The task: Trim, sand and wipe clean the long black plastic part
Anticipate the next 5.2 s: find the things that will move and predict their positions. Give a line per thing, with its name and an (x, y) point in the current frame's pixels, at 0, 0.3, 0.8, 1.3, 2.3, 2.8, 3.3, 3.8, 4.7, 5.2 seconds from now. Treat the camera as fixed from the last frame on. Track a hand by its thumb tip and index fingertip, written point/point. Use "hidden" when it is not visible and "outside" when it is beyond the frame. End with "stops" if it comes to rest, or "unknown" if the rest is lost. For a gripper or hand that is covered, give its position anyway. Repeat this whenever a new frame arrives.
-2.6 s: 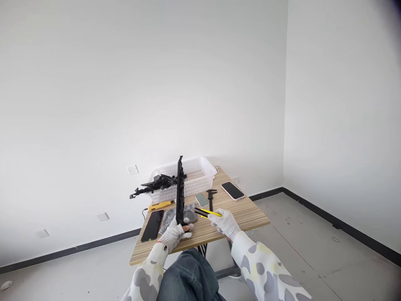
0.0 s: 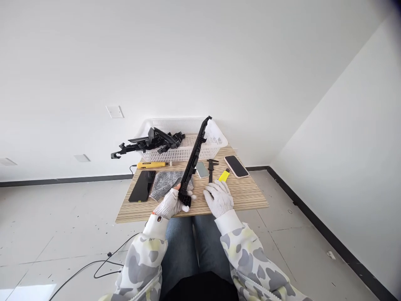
gray-green and white sanding block: (202, 170) (201, 167) (209, 165) (198, 185) (188, 204) (187, 204) (188, 205) (188, 206) (203, 192) (190, 203)
right hand: (205, 190)/(205, 188) (199, 174)/(203, 166) (211, 172)/(211, 167) (198, 182)/(199, 186) (192, 189)/(193, 190) (193, 187)/(195, 190) (193, 192)/(195, 191) (193, 196)/(197, 193) (214, 183)/(209, 185) (194, 194)/(197, 185)

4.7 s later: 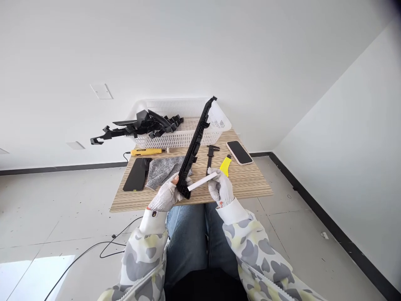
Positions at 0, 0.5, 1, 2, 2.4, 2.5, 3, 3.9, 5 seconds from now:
long black plastic part: (195, 145) (195, 143) (195, 141) (197, 140) (196, 142) (195, 141) (196, 142) (195, 144) (187, 139)
gray-green and white sanding block: (202, 181) (188, 192) (189, 193) (194, 190) (194, 191) (193, 190) (194, 192) (203, 190) (198, 174)
left hand: (180, 175)/(188, 173) (181, 174)/(187, 172) (182, 175)/(189, 172) (176, 186)/(180, 177) (148, 170)/(138, 164) (150, 168)/(139, 165) (151, 168)/(138, 159) (194, 191)/(191, 170) (198, 181)/(192, 172)
right hand: (214, 171)/(209, 173) (193, 183)/(195, 173) (194, 183)/(196, 175) (189, 182)/(189, 172) (189, 183)/(189, 174) (189, 182)/(189, 175) (189, 183)/(190, 175) (196, 181)/(194, 173) (204, 173)/(203, 175)

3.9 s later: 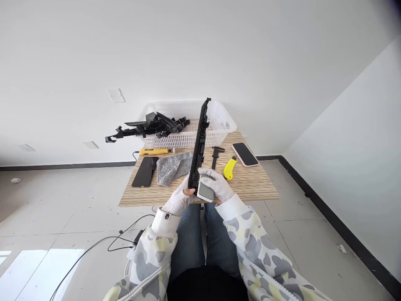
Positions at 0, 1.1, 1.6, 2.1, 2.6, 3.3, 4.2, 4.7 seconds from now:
long black plastic part: (200, 144) (192, 139) (198, 141) (196, 142) (191, 141) (196, 143) stops
gray-green and white sanding block: (206, 189) (202, 174) (193, 173) (194, 174) (194, 176) (194, 175) (195, 173) (199, 171)
left hand: (197, 189)/(196, 170) (202, 180)/(196, 172) (202, 186)/(198, 182) (202, 186)/(196, 181) (203, 185)/(198, 178) (203, 187)/(198, 181) (202, 186)/(199, 176) (198, 182)/(197, 174)
right hand: (200, 179)/(198, 172) (208, 173)/(207, 174) (202, 168)/(201, 173) (205, 168)/(202, 173) (205, 169)/(203, 175) (203, 170)/(201, 174) (206, 167)/(206, 175) (209, 166)/(208, 173)

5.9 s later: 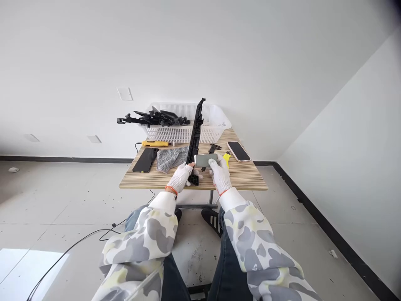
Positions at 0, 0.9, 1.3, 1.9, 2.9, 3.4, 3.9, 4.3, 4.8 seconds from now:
long black plastic part: (195, 138) (195, 142) (191, 142) (193, 142) (195, 142) (197, 141) (200, 143) (200, 143) (206, 144)
gray-green and white sanding block: hidden (204, 134) (192, 157) (202, 148) (195, 160) (195, 163) (210, 140) (199, 156) (202, 156)
left hand: (196, 162)/(195, 167) (199, 165)/(195, 170) (203, 172)/(199, 173) (202, 178)/(196, 180) (205, 174)/(198, 176) (206, 173)/(199, 176) (206, 173)/(201, 176) (206, 174)/(201, 175) (204, 179)/(203, 173)

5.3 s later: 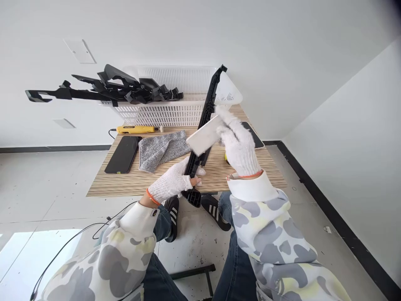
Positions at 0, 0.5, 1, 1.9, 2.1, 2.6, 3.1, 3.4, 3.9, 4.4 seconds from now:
long black plastic part: (204, 125) (199, 130) (184, 129) (191, 143) (188, 150) (192, 141) (182, 154) (184, 156) stops
gray-green and white sanding block: (206, 135) (216, 122) (206, 136) (215, 118) (204, 137) (221, 123) (199, 137) (187, 149) (195, 139) (200, 133)
left hand: (203, 180)/(202, 169) (204, 179)/(202, 170) (204, 180)/(200, 173) (200, 169)/(197, 173) (197, 165)/(197, 170) (193, 160)/(195, 174) (195, 160)/(194, 167) (196, 160)/(195, 164) (197, 160)/(196, 161) (197, 159)/(196, 161)
right hand: (216, 134)/(207, 119) (221, 130)/(217, 113) (212, 139)/(207, 135) (223, 127)/(221, 121) (219, 130)/(215, 127) (217, 126)/(225, 125) (204, 136)/(210, 133) (196, 140)/(202, 138) (199, 137)/(207, 137) (201, 134)/(209, 138)

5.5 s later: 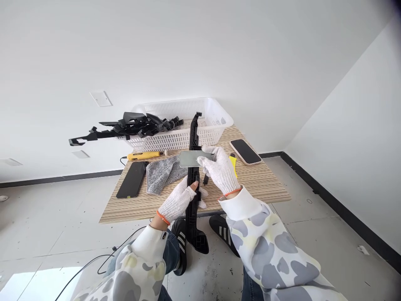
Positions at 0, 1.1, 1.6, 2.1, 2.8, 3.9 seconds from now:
gray-green and white sanding block: (196, 159) (208, 158) (213, 157) (214, 158) (215, 160) (213, 167)
right hand: (198, 158)/(202, 150) (210, 158)/(218, 154) (215, 158)/(224, 153) unknown

